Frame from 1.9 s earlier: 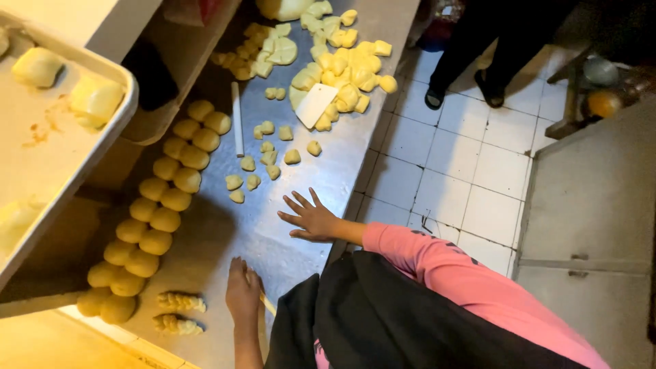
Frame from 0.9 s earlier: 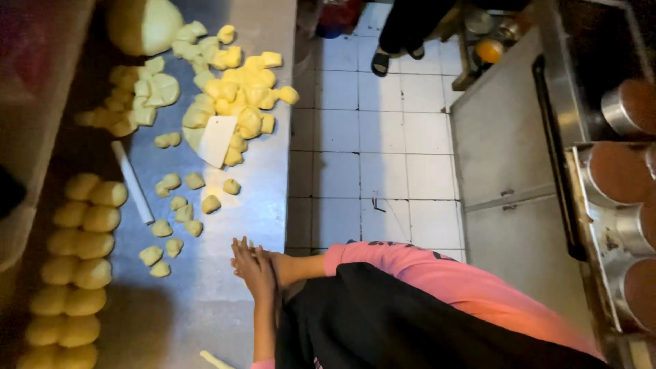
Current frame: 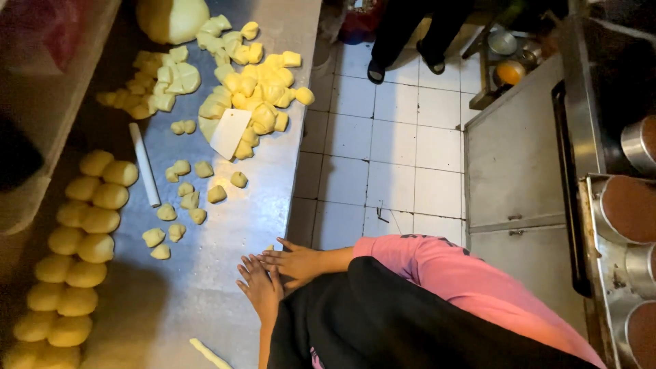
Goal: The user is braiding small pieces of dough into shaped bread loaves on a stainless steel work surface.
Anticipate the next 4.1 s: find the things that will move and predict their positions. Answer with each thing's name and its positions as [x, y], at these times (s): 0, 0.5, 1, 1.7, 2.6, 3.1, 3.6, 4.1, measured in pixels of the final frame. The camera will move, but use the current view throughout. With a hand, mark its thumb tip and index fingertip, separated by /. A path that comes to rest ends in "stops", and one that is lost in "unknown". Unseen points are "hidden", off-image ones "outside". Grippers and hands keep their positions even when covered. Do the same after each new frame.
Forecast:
thin dough strand: [270, 249] [256, 254] [259, 265] hidden [258, 273] [268, 260] [277, 247] [257, 295]
left hand: [275, 266]/[250, 255] [242, 243]/[223, 233] [267, 273]/[250, 256] [236, 240]/[215, 227] [285, 269]/[268, 252] [255, 229]/[235, 220] [279, 269]/[265, 255] [237, 300]/[233, 299]
right hand: [285, 288]/[271, 266] [263, 282]/[234, 238] [267, 280]/[249, 257] [237, 241]/[223, 220] [287, 267]/[268, 248] [254, 230]/[240, 211] [289, 244]/[273, 238] [277, 294]/[275, 289]

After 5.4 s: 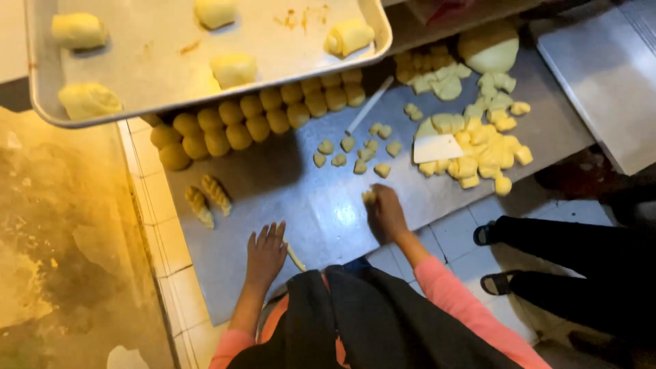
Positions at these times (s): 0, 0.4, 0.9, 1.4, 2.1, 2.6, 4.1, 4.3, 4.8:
thin dough strand: [295, 258] [292, 256] [292, 249] [292, 242] [292, 242] [292, 242] [284, 252] [286, 251] [288, 248]
small dough piece: [369, 197] [345, 206] [314, 219] hidden hidden hidden [291, 255] [292, 255] [294, 248]
left hand: [285, 243]/[281, 222] [288, 248]/[275, 226] [316, 243]/[313, 218] [365, 219]/[362, 195] [357, 240]/[354, 216] [356, 190]/[354, 170] [294, 278]/[286, 270] [297, 278]/[292, 269] [301, 284]/[297, 268]
right hand: [367, 199]/[371, 189] [310, 216]/[308, 191] [311, 217]/[320, 190] [339, 232]/[339, 202] [356, 242]/[357, 217] [360, 190]/[366, 170] [287, 235]/[283, 236] [283, 233]/[285, 230] [279, 225]/[290, 215]

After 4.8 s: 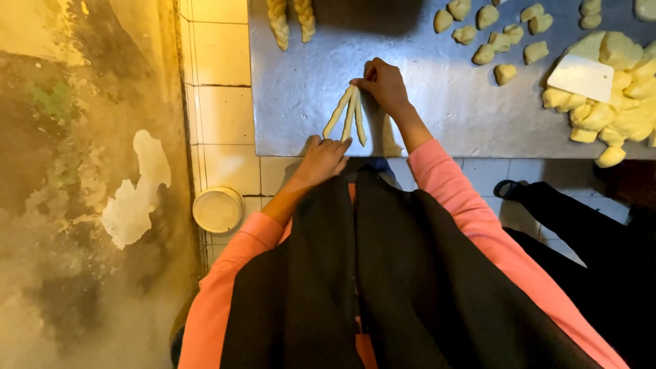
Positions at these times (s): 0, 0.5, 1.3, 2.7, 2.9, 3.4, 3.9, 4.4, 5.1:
thin dough strand: [337, 113] [343, 103] [340, 75] hidden hidden hidden hidden hidden hidden
small dough piece: [360, 117] [362, 116] [384, 80] hidden hidden hidden hidden hidden hidden
left hand: [345, 159]/[350, 141] [346, 137]/[346, 119] [332, 69]/[329, 65] [364, 114]/[366, 103] [330, 97]/[330, 79] [352, 97]/[347, 95] [348, 116]/[348, 102] [335, 100]/[332, 96] [371, 146]/[364, 136]
right hand: [351, 83]/[368, 78] [353, 81]/[377, 75] [397, 80]/[390, 83] [389, 83]/[377, 93] [367, 92]/[355, 97] [381, 109]/[385, 96] [384, 92]/[377, 95] [351, 124]/[350, 115] [358, 116]/[361, 114]

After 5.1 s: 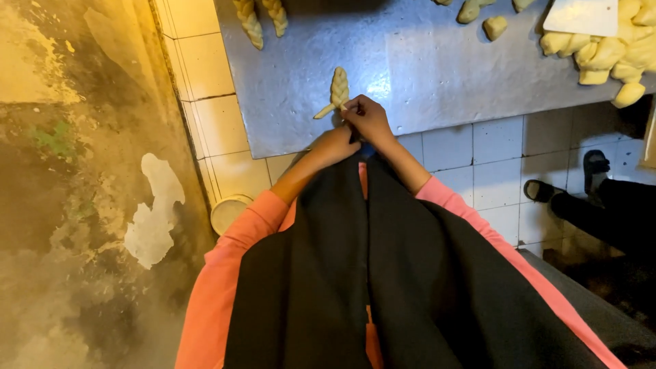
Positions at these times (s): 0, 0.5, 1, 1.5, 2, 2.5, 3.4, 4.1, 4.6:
braided dough loaf: [339, 89] [339, 88] [334, 90] [339, 87] [336, 88] [338, 89] [337, 95] [340, 99] outside
left hand: [362, 141]/[353, 131] [323, 113]/[320, 104] [337, 121]/[333, 115] [337, 136]/[337, 124] [331, 119]/[328, 116] [333, 133]/[337, 120] [323, 98]/[323, 88] [342, 83]/[345, 79] outside
right hand: [344, 112]/[346, 109] [339, 125]/[337, 113] [350, 118]/[352, 107] [342, 115]/[347, 113] [341, 132]/[337, 118] [350, 122]/[355, 116] [341, 143]/[332, 123] [348, 131]/[336, 119] [325, 36]/[314, 1]

